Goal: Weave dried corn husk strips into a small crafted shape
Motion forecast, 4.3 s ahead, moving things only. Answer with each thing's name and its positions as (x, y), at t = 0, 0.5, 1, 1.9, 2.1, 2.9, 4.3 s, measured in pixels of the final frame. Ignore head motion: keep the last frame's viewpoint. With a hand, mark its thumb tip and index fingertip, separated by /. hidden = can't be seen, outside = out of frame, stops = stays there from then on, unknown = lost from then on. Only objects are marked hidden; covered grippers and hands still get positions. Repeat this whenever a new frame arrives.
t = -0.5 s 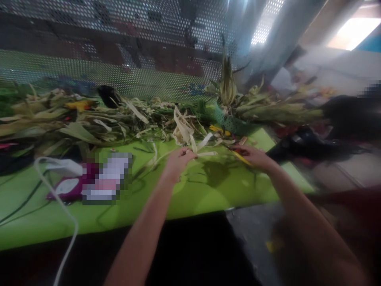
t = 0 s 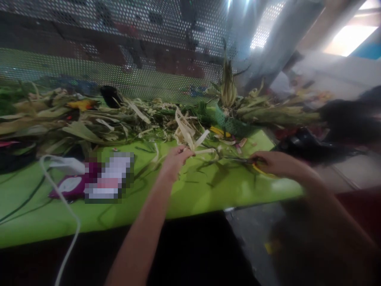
woven pale corn husk strips: (197, 149) (200, 153) (204, 156) (207, 156) (206, 157) (202, 156) (200, 157)
yellow-handled scissors: (251, 162) (243, 160) (234, 159) (238, 161) stops
left hand: (194, 152)/(191, 157) (198, 156)/(195, 160) (202, 160)/(197, 163) (203, 161)/(200, 164) (203, 162)/(202, 164) (201, 162)/(197, 165) (203, 160)/(197, 163)
right hand: (256, 166)/(250, 161) (248, 171)/(236, 159) (239, 161)/(227, 160) (230, 153)/(224, 149) (215, 148)/(212, 147) (205, 156)/(205, 157) (203, 154)/(204, 156)

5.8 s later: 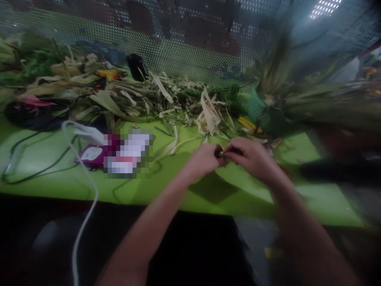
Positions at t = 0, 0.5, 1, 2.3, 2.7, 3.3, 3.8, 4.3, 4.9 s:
woven pale corn husk strips: (221, 154) (222, 154) (224, 157) (221, 152) (224, 149) (221, 151) (214, 135) (215, 137) (212, 138)
left hand: (224, 160)/(218, 162) (224, 161)/(218, 162) (224, 161)/(218, 162) (224, 160)/(222, 160) (226, 156)/(221, 157) (228, 156)/(225, 155) (218, 135)/(215, 134) (220, 136)/(215, 137) (217, 134)/(213, 138)
right hand: (226, 154)/(226, 156) (226, 153)/(224, 156) (228, 153)/(224, 157) (227, 152)/(222, 153) (232, 147)/(226, 141) (228, 150)/(223, 150) (213, 149)/(213, 150) (214, 149)/(216, 152) (220, 152)/(221, 152)

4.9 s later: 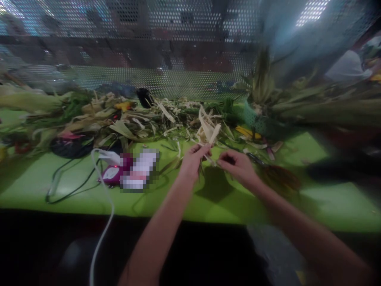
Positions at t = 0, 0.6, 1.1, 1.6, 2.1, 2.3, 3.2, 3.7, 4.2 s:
woven pale corn husk strips: (210, 149) (222, 157) (217, 151) (216, 151) (215, 151) (217, 152) (226, 157) (223, 153) (219, 148)
left hand: (212, 146)/(211, 150) (228, 158)/(223, 162) (221, 150)/(218, 150) (216, 146)/(213, 151) (217, 147)/(214, 152) (219, 149)/(218, 154) (229, 164)/(228, 170) (222, 151)/(226, 157) (220, 147)/(221, 148)
right hand: (218, 161)/(219, 161) (228, 146)/(234, 152) (218, 154)/(219, 154) (222, 154)/(225, 156) (225, 152)/(226, 152) (227, 148)/(229, 150) (227, 149)/(229, 150) (235, 139)/(233, 136) (230, 145)/(233, 148)

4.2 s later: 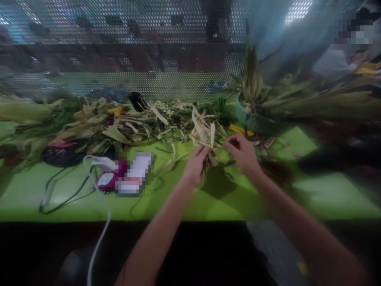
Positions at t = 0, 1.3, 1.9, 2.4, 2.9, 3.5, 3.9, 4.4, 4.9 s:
woven pale corn husk strips: (212, 148) (210, 153) (213, 153) (217, 154) (219, 155) (222, 157) (212, 149) (209, 150) (213, 148)
left hand: (212, 147)/(214, 147) (209, 146)/(209, 152) (214, 150)/(207, 157) (220, 155)/(218, 161) (223, 162)/(225, 167) (224, 158)/(226, 162) (211, 148)/(206, 146) (208, 145)/(205, 149) (215, 150)/(211, 151)
right hand: (222, 144)/(226, 146) (212, 158)/(216, 158) (217, 154)/(220, 155) (219, 147)/(222, 150) (220, 150)/(220, 140) (222, 142)/(221, 139) (218, 149)/(220, 144) (211, 156)/(213, 152) (215, 153)/(218, 153)

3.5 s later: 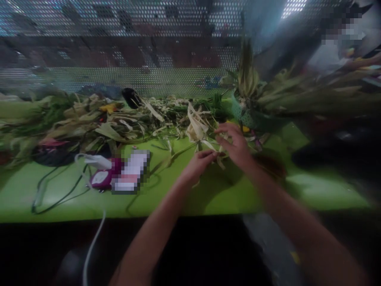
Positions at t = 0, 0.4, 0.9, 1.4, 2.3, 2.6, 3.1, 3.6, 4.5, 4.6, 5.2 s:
woven pale corn husk strips: (217, 153) (207, 145) (204, 146) (209, 145) (211, 145) (211, 146) (212, 147) (212, 148) (208, 147) (208, 147) (213, 146)
left hand: (219, 154)/(222, 158) (207, 144)/(202, 143) (203, 142)/(201, 145) (210, 146)/(206, 148) (213, 149)/(210, 148) (212, 150)/(210, 152) (214, 154)/(211, 152) (217, 154)/(213, 149) (208, 146)/(203, 152) (208, 146)/(203, 152) (210, 151)/(210, 154)
right hand: (217, 139)/(217, 136) (213, 145)/(215, 140) (206, 152)/(208, 148) (211, 149)/(214, 149) (212, 148)/(215, 148) (214, 150)/(215, 151) (213, 149)/(217, 150) (212, 149)/(217, 151) (209, 152)/(213, 152) (210, 152)/(214, 151) (214, 147)/(216, 147)

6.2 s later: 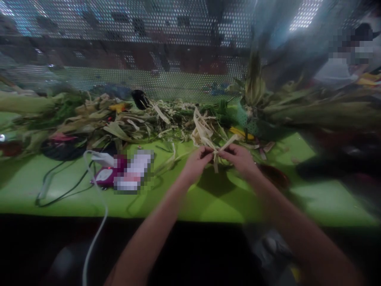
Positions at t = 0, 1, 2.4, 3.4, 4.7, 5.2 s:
woven pale corn husk strips: (215, 152) (216, 152) (213, 152) (216, 152) (207, 147) (200, 148)
left hand: (215, 154)/(216, 153) (215, 153)/(215, 152) (212, 152)/(210, 153) (216, 155)/(215, 155) (208, 147)/(203, 146) (202, 147)/(200, 147)
right hand: (217, 153)/(219, 153) (217, 156)/(219, 156) (219, 159)/(212, 158) (218, 152)/(221, 151) (211, 156)/(212, 151) (211, 162)/(207, 163)

